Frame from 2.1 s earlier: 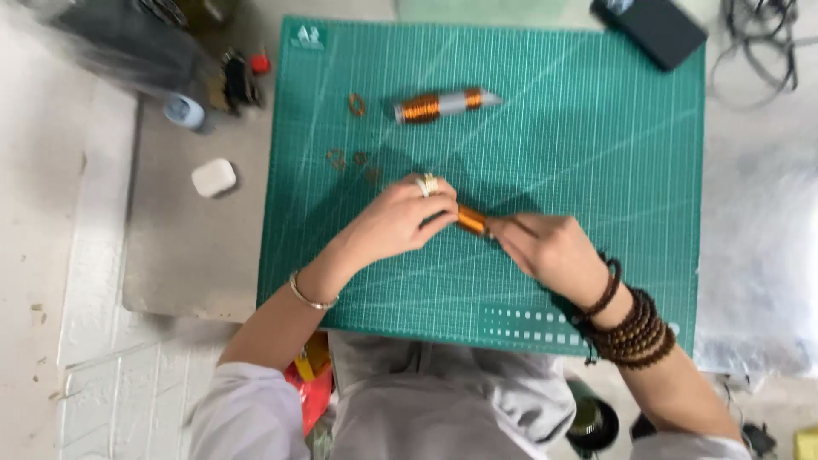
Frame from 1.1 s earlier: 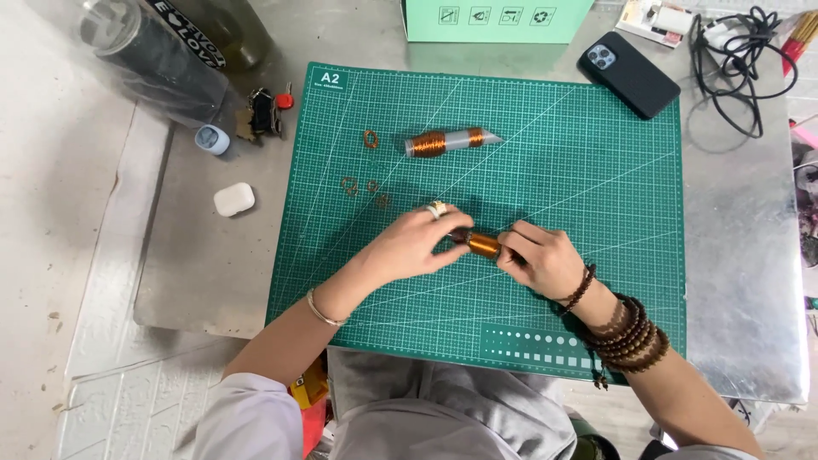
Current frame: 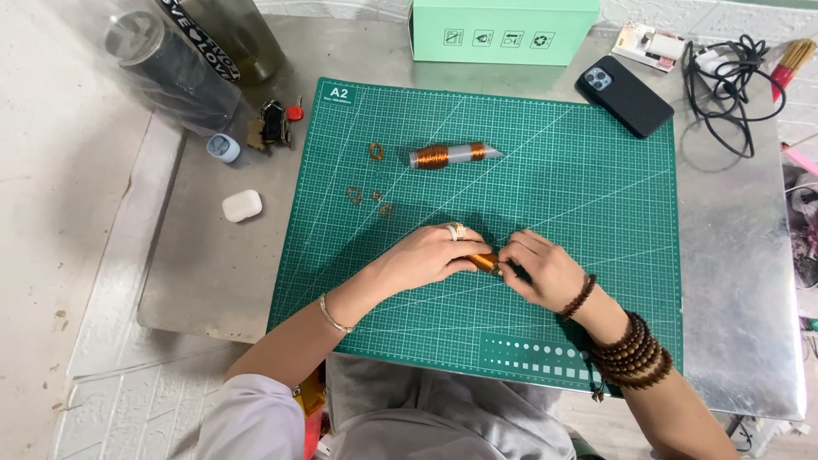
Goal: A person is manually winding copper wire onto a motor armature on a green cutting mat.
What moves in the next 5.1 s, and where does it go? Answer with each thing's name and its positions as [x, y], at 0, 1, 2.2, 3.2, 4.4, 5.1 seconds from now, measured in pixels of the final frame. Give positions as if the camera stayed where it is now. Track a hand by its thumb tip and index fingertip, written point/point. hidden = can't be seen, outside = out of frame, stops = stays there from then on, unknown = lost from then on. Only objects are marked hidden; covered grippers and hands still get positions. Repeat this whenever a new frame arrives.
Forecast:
left hand: [476, 266]/[484, 253] [474, 268]/[481, 249] [469, 269]/[477, 253] [465, 268]/[477, 255] [458, 265]/[479, 253] [512, 258]/[515, 264]
right hand: [499, 261]/[499, 263] [512, 250]/[514, 257] [524, 244]/[526, 244] [534, 253]/[536, 266] [614, 251]/[603, 269] [619, 198]/[604, 200]

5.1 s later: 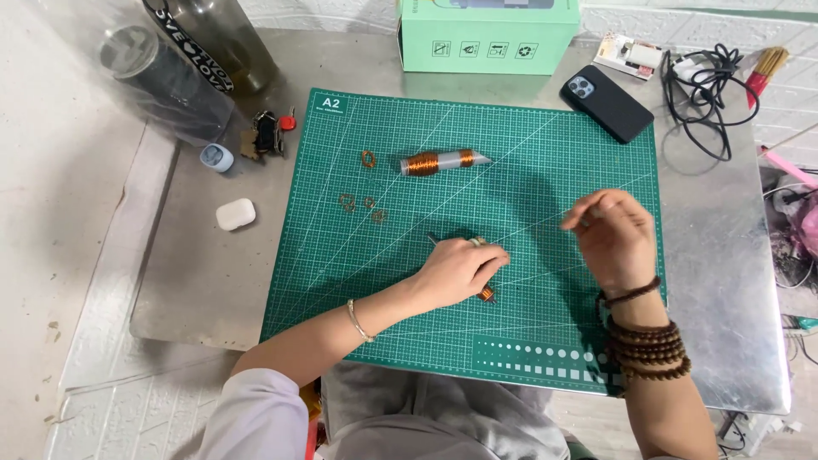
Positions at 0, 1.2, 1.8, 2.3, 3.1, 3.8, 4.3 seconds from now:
copper-wound motor armature: [470, 276] [457, 276] [455, 276] [455, 276] [454, 276] [439, 273] [450, 257]
left hand: [502, 261]/[506, 266] [485, 257]/[479, 268] [483, 260]/[482, 265] [483, 257]/[484, 262] [474, 267]/[470, 267] [449, 294]/[448, 265] [457, 276]/[454, 248]
right hand: [603, 201]/[589, 203] [508, 251]/[507, 254] [565, 217]/[562, 218] [621, 199]/[621, 200] [479, 260]/[474, 249] [476, 277]/[474, 277] [479, 267]/[478, 269]

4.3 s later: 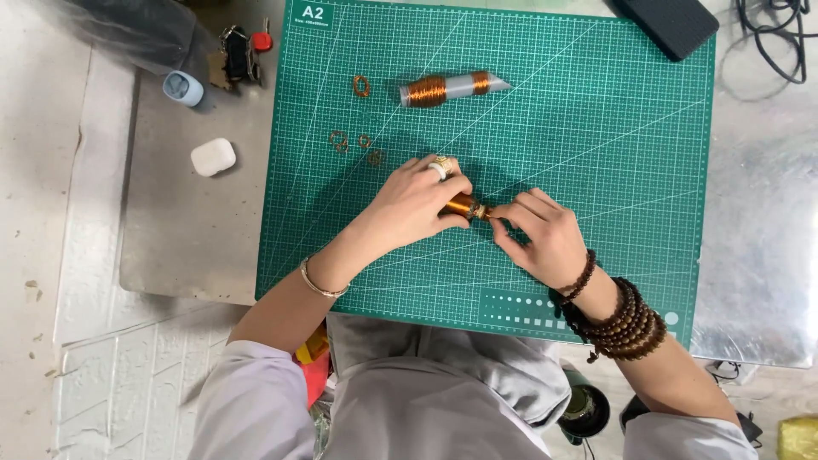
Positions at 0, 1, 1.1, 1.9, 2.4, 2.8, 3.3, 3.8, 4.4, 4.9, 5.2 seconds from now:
copper-wound motor armature: [460, 204] [474, 211] [475, 212] [469, 209] [469, 208] [467, 208] [465, 207] [464, 210] [468, 216] stops
left hand: [467, 225]/[465, 193] [470, 206]/[465, 210] [469, 210]/[466, 209] [473, 224]/[475, 200] [471, 223]/[472, 198] [469, 224]/[470, 197] [461, 226]/[461, 193] [449, 230]/[458, 197] [469, 217]/[469, 212] [472, 217]/[479, 208] [470, 216]/[474, 214]

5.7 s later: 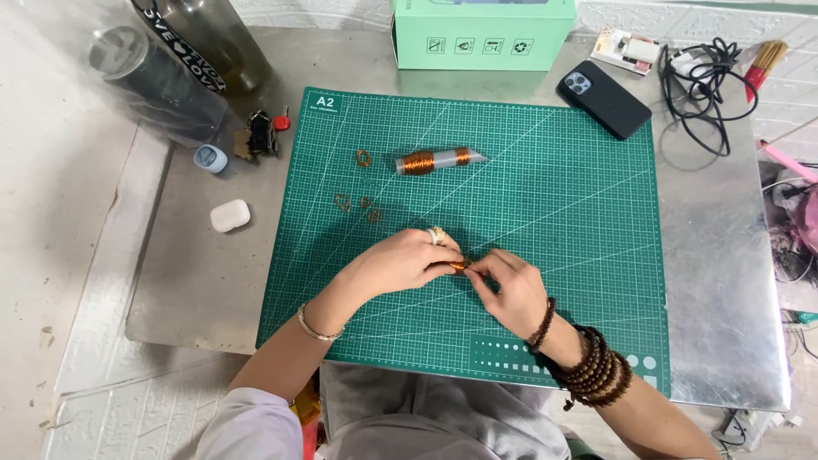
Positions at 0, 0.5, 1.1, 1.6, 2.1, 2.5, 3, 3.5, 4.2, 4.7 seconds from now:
copper-wound motor armature: [456, 267] [453, 264] [447, 272] [444, 276] [447, 272] [450, 270] [445, 273] [444, 272] [460, 267] [454, 242]
left hand: [455, 267]/[458, 263] [452, 252]/[456, 252] [455, 225]/[458, 231] [448, 223]/[458, 220] [433, 221]/[447, 205] [439, 238]/[435, 240] [435, 261]/[398, 262] [433, 205]/[408, 242] [477, 271]/[467, 243] [463, 248]/[459, 240]
right hand: [471, 270]/[470, 273] [475, 270]/[474, 274] [457, 277]/[456, 260] [453, 285]/[448, 269] [447, 279]/[453, 271] [451, 277]/[463, 272] [454, 267]/[459, 272] [452, 269]/[455, 266] [475, 247]/[479, 257] [532, 218]/[530, 230]

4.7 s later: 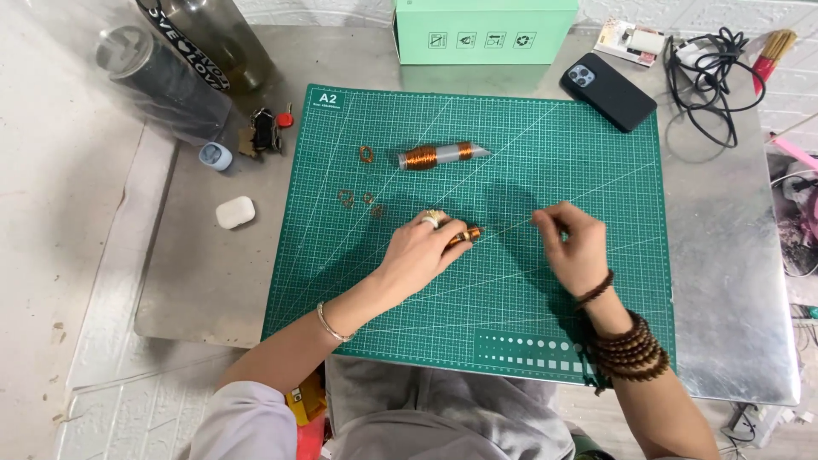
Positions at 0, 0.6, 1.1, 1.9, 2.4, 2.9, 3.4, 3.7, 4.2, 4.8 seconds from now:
copper-wound motor armature: [458, 238] [455, 240] [458, 248] [451, 244] [453, 242] [452, 240] [439, 230] [431, 229] [411, 217] [390, 197]
left hand: [467, 243]/[463, 235] [473, 247]/[476, 244] [472, 261]/[469, 252] [460, 258]/[465, 223] [464, 244]/[468, 230] [465, 243]/[468, 227] [452, 234]/[455, 219] [446, 229]/[448, 216] [423, 218]/[428, 205] [402, 200]/[408, 187]
right hand: [536, 212]/[534, 224] [621, 261]/[597, 202] [481, 247]/[482, 232] [472, 252]/[472, 252] [481, 249]/[477, 253] [498, 242]/[495, 248] [526, 226]/[525, 231] [540, 220]/[539, 223] [568, 207]/[570, 211] [572, 208]/[571, 208]

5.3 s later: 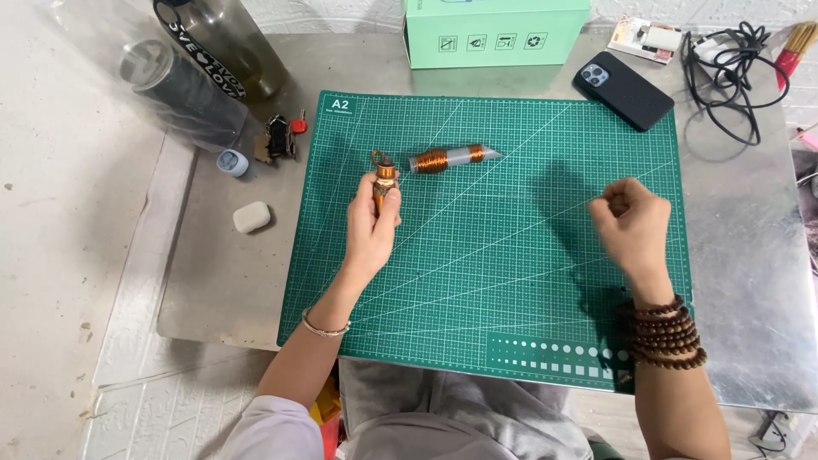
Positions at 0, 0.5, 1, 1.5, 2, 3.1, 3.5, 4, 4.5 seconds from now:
copper-wound motor armature: [382, 192] [385, 191] [448, 229] [457, 239] [459, 241] [463, 233] [463, 236] [471, 231] [472, 232]
left hand: [395, 194]/[399, 181] [399, 191]/[402, 184] [465, 240]/[463, 221] [463, 255]/[471, 220] [459, 254]/[467, 228] [457, 246]/[461, 223] [463, 247]/[466, 236] [466, 235]/[465, 237] [470, 237]/[469, 239]
right hand: [602, 202]/[599, 202] [663, 190]/[664, 195] [509, 227]/[499, 221] [485, 249]/[476, 246] [490, 249]/[482, 245] [485, 236]/[486, 237] [486, 242]/[483, 241] [493, 242]/[494, 243] [484, 243]/[485, 242]

